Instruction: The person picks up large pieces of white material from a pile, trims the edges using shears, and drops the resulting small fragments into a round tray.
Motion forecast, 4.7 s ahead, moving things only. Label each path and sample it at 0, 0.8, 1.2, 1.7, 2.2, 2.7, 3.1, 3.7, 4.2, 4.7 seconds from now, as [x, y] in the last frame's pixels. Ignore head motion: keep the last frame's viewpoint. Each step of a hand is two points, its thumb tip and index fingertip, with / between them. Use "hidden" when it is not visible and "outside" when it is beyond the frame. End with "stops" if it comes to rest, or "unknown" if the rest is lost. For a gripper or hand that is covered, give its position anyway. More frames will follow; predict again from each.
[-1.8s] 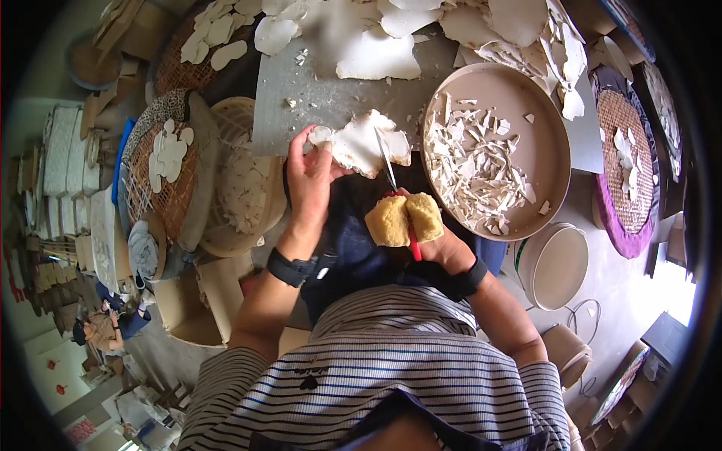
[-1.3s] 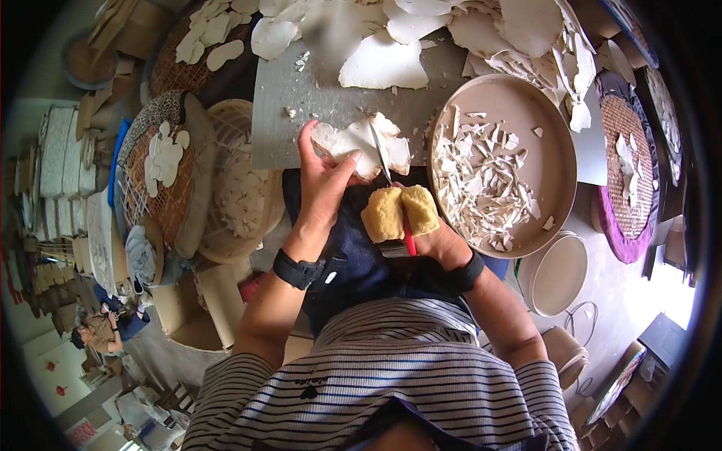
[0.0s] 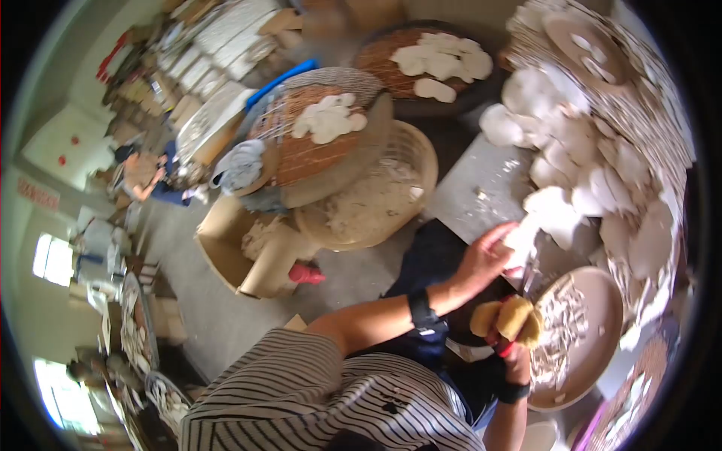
red shears with yellow padded handles: [519, 302] [508, 313] [507, 314] [518, 301] [522, 290] [509, 300] [474, 328] [465, 353] [464, 350] [456, 351]
ragged white slice: [520, 244] [520, 256] [522, 267] [522, 260] [524, 250] [518, 250] [448, 177] hidden hidden hidden
white slice offcut: hidden hidden hidden hidden hidden [541, 256] [541, 256] [532, 250] [360, 231] hidden
left hand: [514, 251]/[515, 223] [510, 258]/[508, 234] [513, 260]/[517, 237] [523, 252]/[530, 232] [525, 241]/[530, 228] [520, 242]/[520, 238] [461, 188]/[462, 179] [530, 246]/[526, 233] [350, 230]/[350, 221] [354, 209]/[357, 204]
right hand: [491, 342]/[514, 309] [484, 326]/[495, 310] [478, 336]/[483, 320] [495, 322]/[495, 305] [494, 310]/[502, 290] [478, 324]/[485, 301] [454, 349]/[465, 336] [455, 355]/[456, 348] [453, 350]/[452, 338] [456, 352]/[444, 340]

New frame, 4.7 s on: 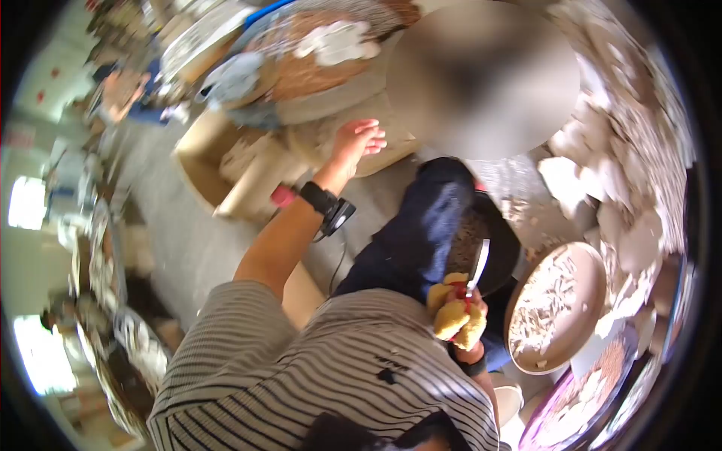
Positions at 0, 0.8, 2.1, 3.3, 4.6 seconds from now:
red shears with yellow padded handles: [467, 295] [489, 298] [516, 309] [509, 313] [511, 313]
large white slice: [563, 183] [572, 197] [529, 251] [511, 272] [535, 242]
left hand: [374, 127]/[375, 123] [571, 193]/[583, 189] [538, 267]/[543, 217] [523, 286]/[542, 247] [541, 263]/[547, 246]
right hand: [469, 296]/[455, 282] [482, 307]/[483, 293] [493, 310]/[506, 299] [492, 312]/[501, 301] [502, 315]/[500, 307]

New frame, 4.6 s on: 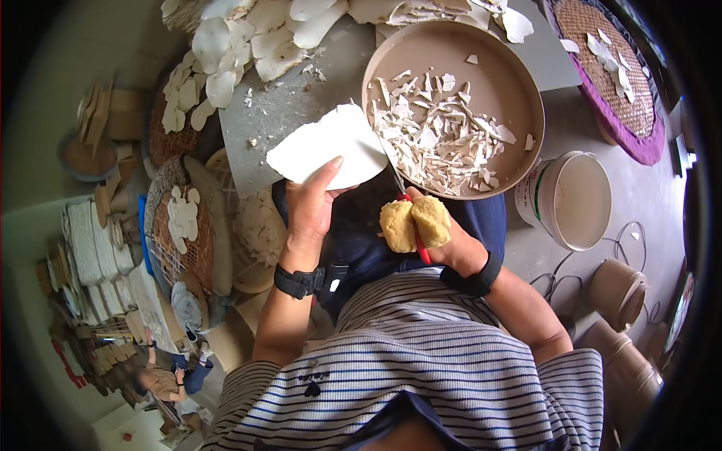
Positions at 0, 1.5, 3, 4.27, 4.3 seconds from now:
red shears with yellow padded handles: [406, 200] [406, 195] [412, 194] [384, 209] [383, 207]
large white slice: [329, 149] [340, 168] [350, 155] [310, 161] [310, 161]
left hand: [337, 161]/[328, 141] [352, 185]/[344, 158] [351, 170]/[328, 128] [285, 169]/[258, 146] [284, 168]/[257, 146]
right hand: [397, 218]/[393, 212] [392, 227]/[388, 209] [398, 224]/[395, 198] [387, 227]/[373, 212] [384, 227]/[371, 217]

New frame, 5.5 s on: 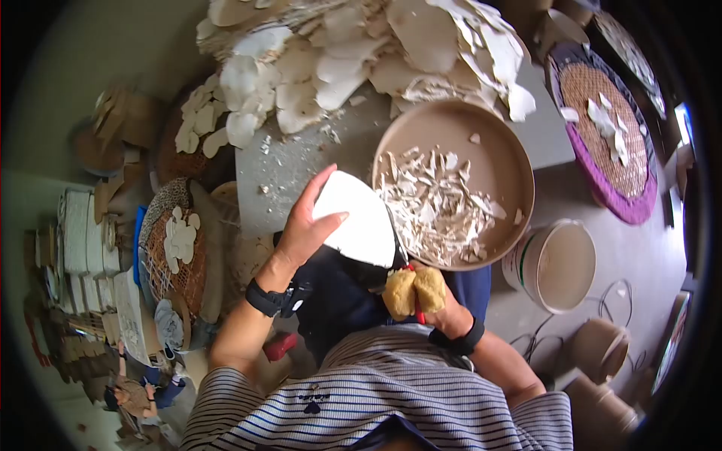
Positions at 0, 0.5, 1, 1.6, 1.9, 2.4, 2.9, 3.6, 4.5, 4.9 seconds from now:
red shears with yellow padded handles: [408, 268] [377, 277] [378, 276] [385, 273] [384, 275] [378, 280] [368, 290] [374, 243] [363, 261] [362, 266]
large white slice: [357, 219] [261, 42] [261, 42] [261, 42] [261, 42] [261, 42] [261, 42] hidden hidden hidden
bunch of white slices: [347, 65] [347, 65] [350, 62] [352, 49] [341, 61] [303, 147] stops
oval white slice: hidden [343, 19] [343, 19] [345, 12] [331, 25] [288, 126] [272, 134] [323, 231] [303, 221] [303, 224]
left hand: [343, 214]/[338, 172] [208, 116]/[214, 107] [325, 36]/[328, 41] [335, 19]/[338, 24] [322, 42]/[317, 39] [274, 142]/[249, 121] [271, 155]/[264, 142] [314, 253]/[309, 233] [304, 234]/[271, 217] [307, 231]/[276, 209]
right hand: [399, 303]/[394, 279] [376, 308]/[376, 290] [380, 301]/[376, 287] [382, 300]/[377, 281] [383, 299]/[378, 282] [379, 306]/[374, 288] [375, 314]/[367, 294] [359, 275]/[352, 253] [359, 272]/[353, 268] [353, 291]/[354, 281]

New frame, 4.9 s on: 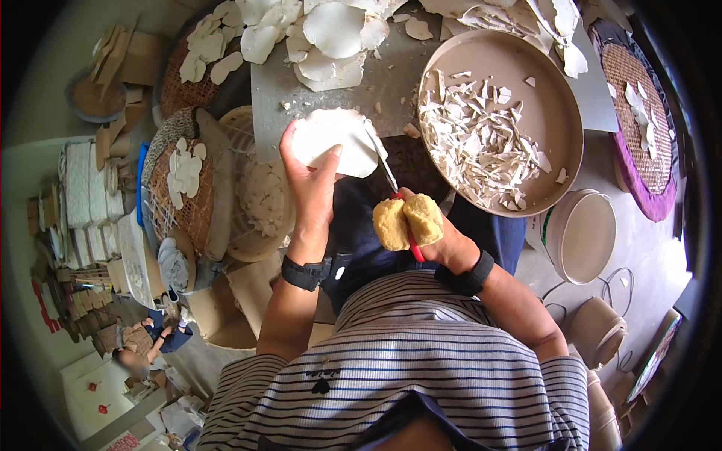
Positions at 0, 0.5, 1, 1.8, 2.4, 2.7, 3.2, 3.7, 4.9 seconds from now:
red shears with yellow padded handles: [399, 197] [403, 203] [406, 203] [410, 183] [412, 188] [410, 191] [412, 199] [410, 198] [420, 220]
bunch of white slices: [332, 61] [332, 61] [332, 61] [332, 61] [332, 61] [332, 61] [332, 61] [332, 61] [359, 18]
oval white slice: [334, 142] [316, 128] [336, 151] [357, 140] [359, 149] [359, 160] [355, 166] [342, 160] hidden
left hand: [339, 150]/[301, 123] [316, 145]/[290, 117] [333, 163]/[339, 158] [354, 149]/[326, 121] [353, 157]/[339, 121] [350, 164]/[341, 128] [350, 173]/[349, 135] [338, 160]/[310, 133] [367, 40]/[331, 9]
right hand: [387, 226]/[389, 214] [397, 231]/[387, 216] [422, 206]/[399, 202] [394, 216]/[388, 192] [399, 225]/[389, 194] [398, 231]/[388, 200] [399, 233]/[391, 214] [400, 234]/[393, 200] [417, 245]/[414, 236]

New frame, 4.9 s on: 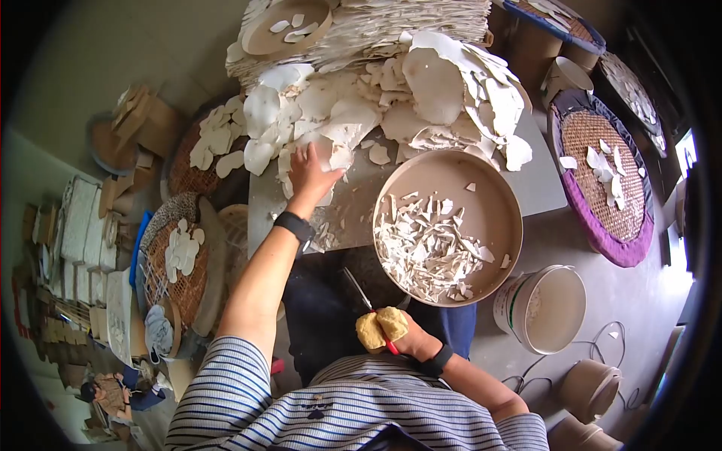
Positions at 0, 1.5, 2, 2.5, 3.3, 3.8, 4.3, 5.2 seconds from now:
red shears with yellow padded handles: [375, 313] [365, 319] [377, 284] [379, 292] [376, 287] [369, 275] [363, 279] [360, 265]
bunch of white slices: [335, 147] [314, 174] stops
round white slice: [319, 151] [298, 151] [334, 258] [331, 248] [335, 245] [330, 235] [309, 204] [311, 224]
left hand: [339, 168]/[313, 140] [282, 159]/[281, 151] [315, 236]/[321, 225] [325, 258]/[316, 234] [325, 252]/[314, 229] [318, 238]/[316, 214] [297, 219]/[299, 209] [309, 231]/[300, 214]
right hand: [371, 333]/[370, 326] [364, 339]/[362, 324] [373, 301]/[362, 289] [362, 321]/[366, 292] [365, 321]/[361, 295] [364, 297]/[355, 282] [356, 294]/[352, 284] [345, 299]/[341, 281]

